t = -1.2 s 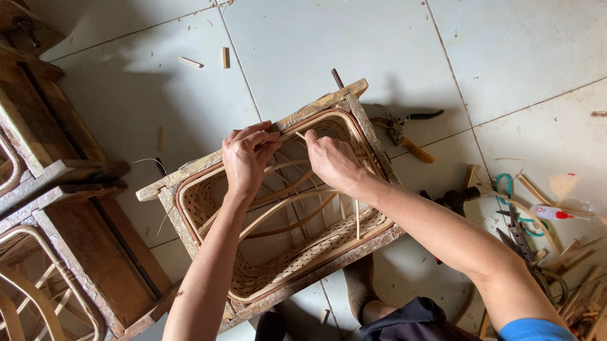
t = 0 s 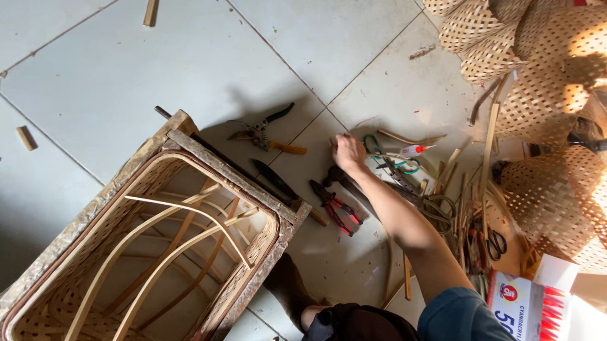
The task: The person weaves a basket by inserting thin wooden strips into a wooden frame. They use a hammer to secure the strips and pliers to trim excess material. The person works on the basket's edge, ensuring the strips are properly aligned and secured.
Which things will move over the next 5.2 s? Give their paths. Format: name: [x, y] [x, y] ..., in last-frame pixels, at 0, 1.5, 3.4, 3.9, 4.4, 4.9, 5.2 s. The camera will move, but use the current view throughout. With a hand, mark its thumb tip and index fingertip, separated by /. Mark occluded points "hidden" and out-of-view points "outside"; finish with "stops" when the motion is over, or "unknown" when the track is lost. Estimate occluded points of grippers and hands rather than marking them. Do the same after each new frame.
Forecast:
thin pale bamboo strip: hidden [185, 230] [155, 247] stops
flat tan bamboo strip: hidden hidden [284, 87] [134, 268] [130, 285] [138, 284] [145, 277]
left hand: [221, 319]/[205, 302] [159, 260]/[132, 247] unknown
right hand: [338, 139]/[336, 135] [145, 194]/[161, 204] [278, 91]/[281, 81] [91, 228]/[93, 234] [84, 247]/[87, 251] [80, 256]/[92, 260] [94, 254]/[95, 246]

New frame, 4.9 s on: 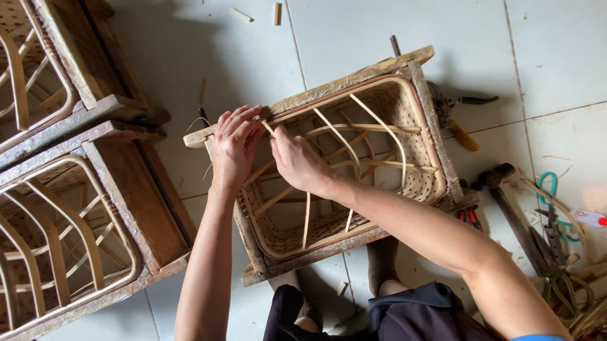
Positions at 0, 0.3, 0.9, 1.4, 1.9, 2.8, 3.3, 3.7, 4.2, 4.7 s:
flat tan bamboo strip: [304, 184] [308, 182] [326, 175] [323, 175] [323, 176] [320, 179] stops
flat light bamboo strip: hidden hidden hidden hidden hidden [535, 215] [495, 273] [339, 180] [302, 184] [310, 181]
right hand: [270, 137]/[272, 145] [276, 141]/[276, 136] [298, 122]/[295, 128] [292, 136]/[292, 133] [297, 140]/[292, 128] [560, 232]/[557, 236] [499, 249]/[505, 249] [341, 123]/[326, 119] [268, 129]/[266, 139] [276, 139]/[274, 135]

